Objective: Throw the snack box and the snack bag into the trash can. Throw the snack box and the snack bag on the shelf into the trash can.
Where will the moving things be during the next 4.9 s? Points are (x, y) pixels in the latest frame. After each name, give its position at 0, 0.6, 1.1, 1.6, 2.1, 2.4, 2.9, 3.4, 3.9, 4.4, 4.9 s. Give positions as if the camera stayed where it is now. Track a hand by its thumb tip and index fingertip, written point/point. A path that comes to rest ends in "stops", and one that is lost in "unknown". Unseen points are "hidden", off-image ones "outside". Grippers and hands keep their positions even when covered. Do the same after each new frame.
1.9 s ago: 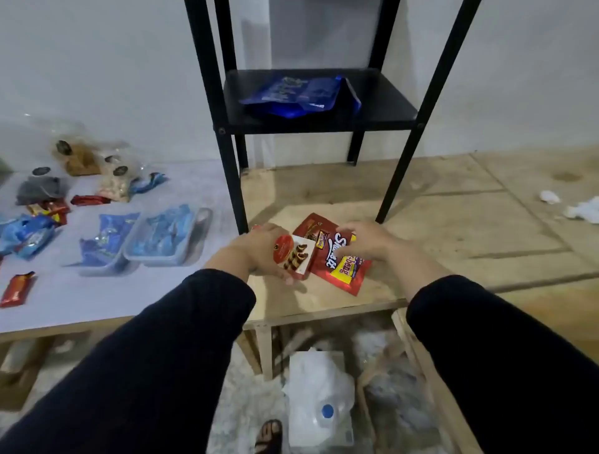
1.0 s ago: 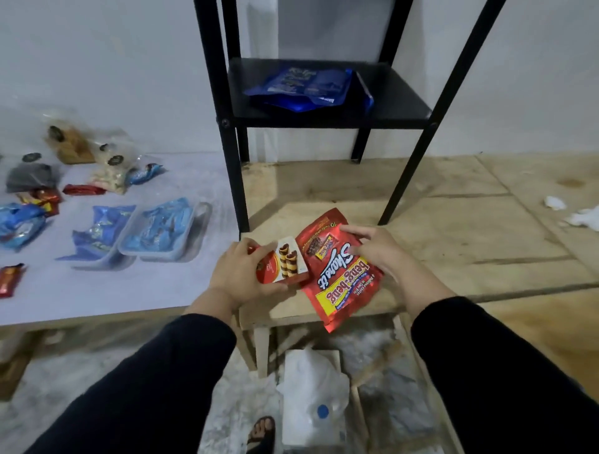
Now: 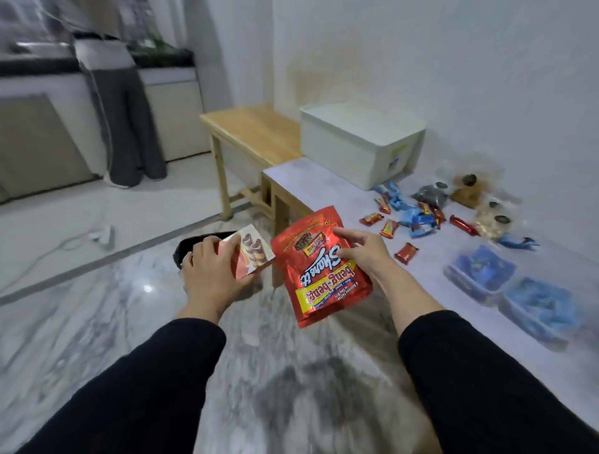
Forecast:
red and white wafer box: (248, 252) (186, 215) (195, 211) (211, 243) (207, 241) hidden hidden hidden hidden hidden hidden
red Beng-Beng snack bag: (319, 267) (243, 219) (232, 217) (241, 249) hidden hidden hidden hidden hidden hidden hidden
left hand: (257, 270)/(236, 236) (193, 224)/(175, 203) (200, 218)/(189, 205) (213, 247)/(209, 240) (211, 246)/(208, 242) (209, 224)/(209, 221) (262, 187)/(268, 182) (377, 277)/(392, 270) outside outside outside
right hand: (335, 256)/(332, 229) (244, 201)/(240, 187) (230, 198)/(220, 191) (237, 229)/(228, 226) (223, 228)/(213, 228) (227, 213)/(222, 212) (279, 179)/(282, 175) (411, 288)/(420, 279) outside outside outside

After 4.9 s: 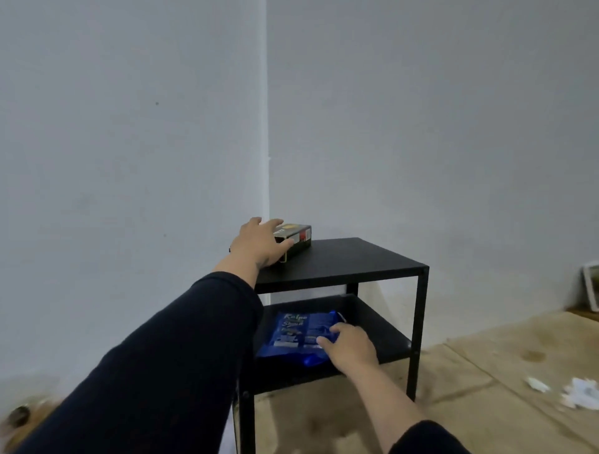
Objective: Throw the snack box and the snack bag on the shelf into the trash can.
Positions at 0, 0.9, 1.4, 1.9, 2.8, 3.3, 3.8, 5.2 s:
black Nextar snack box: (291, 238) (265, 254) (157, 365) outside hidden hidden hidden hidden
blue Kalpa snack bag: (302, 336) (317, 341) outside outside hidden hidden hidden hidden
left hand: (293, 238)/(279, 217) (254, 261)/(248, 245) outside/(103, 394) unknown
right hand: (318, 336)/(329, 327) (356, 378)/(346, 344) outside outside unknown

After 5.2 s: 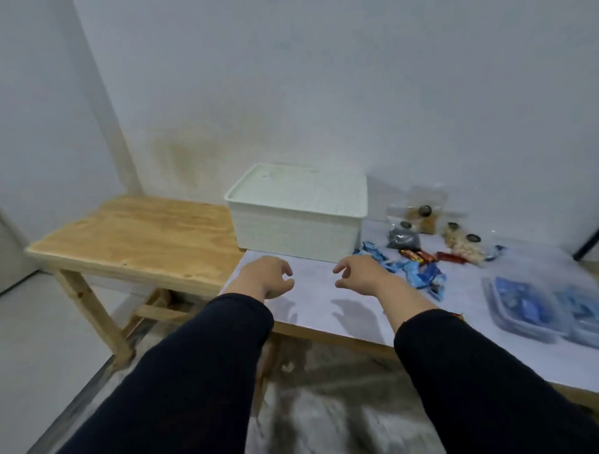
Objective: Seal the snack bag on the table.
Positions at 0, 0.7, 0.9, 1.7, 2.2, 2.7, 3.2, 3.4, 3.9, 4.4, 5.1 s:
clear zip bag of dark cookies: (403, 233) (403, 233) (403, 233) (404, 231) (413, 222) (418, 221) (417, 220) (417, 221) (420, 221) (418, 220) (408, 219)
left hand: (293, 278)/(291, 271) (437, 232)/(434, 230) (421, 216)/(417, 212) (395, 203)/(393, 203) (405, 192)/(405, 193) (410, 193)/(412, 194) (409, 195)/(412, 195) (411, 195)/(413, 195) (416, 196)/(419, 195) (414, 194)/(417, 196) (407, 192)/(414, 198)
right hand: (335, 284)/(332, 272) (468, 251)/(463, 244) (454, 229)/(450, 223) (422, 206)/(419, 206) (435, 198)/(434, 198) (440, 203)/(438, 203) (432, 202)/(430, 203) (428, 202)/(426, 202) (425, 199)/(425, 199) (416, 195)/(419, 199) (417, 194)/(415, 198)

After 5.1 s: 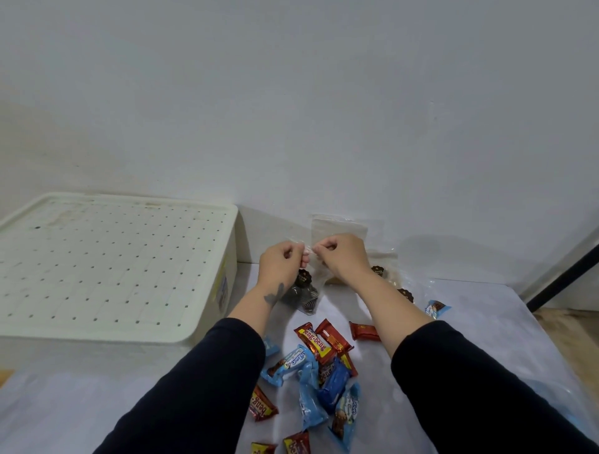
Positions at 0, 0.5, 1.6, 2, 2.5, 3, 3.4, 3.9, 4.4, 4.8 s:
clear zip bag of dark cookies: (302, 286) (287, 266) (278, 255) stops
clear zip bag of orange crackers: (337, 245) (337, 245) (350, 285) (354, 296) stops
left hand: (299, 243)/(309, 253) (274, 226)/(285, 232) (346, 239)/(348, 255) (354, 245)/(353, 259) (334, 249)/(338, 252) stops
right hand: (315, 245)/(313, 250) (311, 237)/(303, 230) (353, 261)/(357, 257) (373, 266)/(371, 266) (385, 268)/(382, 270) (379, 264)/(378, 266) (371, 261)/(371, 264) (358, 257)/(357, 257) (346, 253)/(350, 258) (348, 249)/(349, 255)

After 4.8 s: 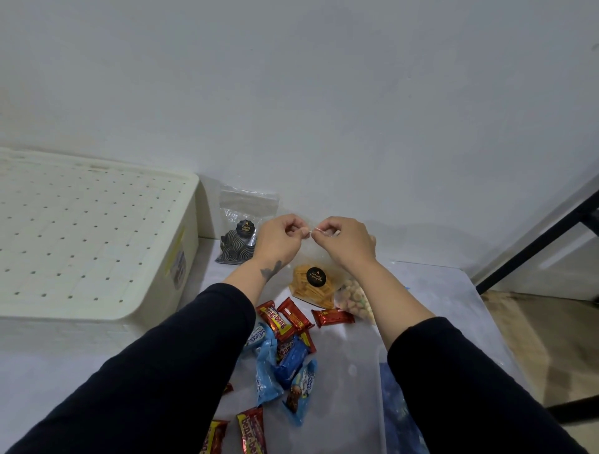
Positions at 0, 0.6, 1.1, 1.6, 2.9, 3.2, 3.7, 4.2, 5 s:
clear zip bag of orange crackers: (315, 274) (308, 267) (304, 260) (301, 239) (319, 243) stops
clear zip bag of pastel marshmallows: (356, 299) (356, 299) (356, 299) (356, 299) (402, 317) (398, 318) (395, 317) (392, 317) (397, 316)
left hand: (303, 229)/(307, 230) (305, 212)/(302, 223) (297, 217)/(302, 225) (290, 208)/(294, 210) (383, 279)/(393, 280) (381, 279)/(388, 281) stops
right hand: (314, 227)/(315, 233) (327, 233)/(323, 239) (315, 238)/(319, 232) (334, 226)/(330, 217) (429, 286)/(424, 290) (421, 290)/(418, 290) (421, 288)/(416, 285) (407, 287)/(405, 285) (396, 279)/(396, 281)

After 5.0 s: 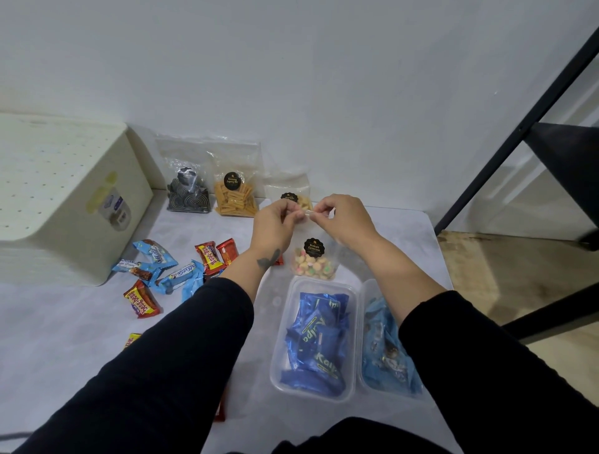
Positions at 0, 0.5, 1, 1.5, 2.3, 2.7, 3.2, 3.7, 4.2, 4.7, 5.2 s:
clear zip bag of pastel marshmallows: (314, 250) (316, 249) (311, 244) (308, 236) (305, 237) (324, 214) (332, 189) (325, 195) (327, 188) stops
clear zip bag of yellow snacks: (289, 198) (289, 198) (289, 198) (289, 198) (289, 198) (288, 204) (292, 208) (276, 218) (292, 214) (294, 217) (299, 225)
left hand: (299, 212)/(301, 214) (303, 210)/(306, 211) (301, 205)/(305, 205) (301, 192)/(291, 192) (301, 201)/(310, 212) (281, 204)/(273, 205) (292, 211)/(272, 200) (269, 226)/(261, 210) (280, 214)/(278, 201) (267, 206)/(266, 207) (290, 187)/(292, 188)
right hand: (308, 212)/(312, 215) (311, 206)/(314, 213) (326, 215)/(320, 210) (336, 215)/(328, 208) (309, 213)/(316, 210) (344, 190)/(338, 189) (349, 173)/(341, 168) (338, 176)/(350, 164) (311, 184)/(310, 179) (320, 190)/(315, 192) (318, 194)/(319, 196)

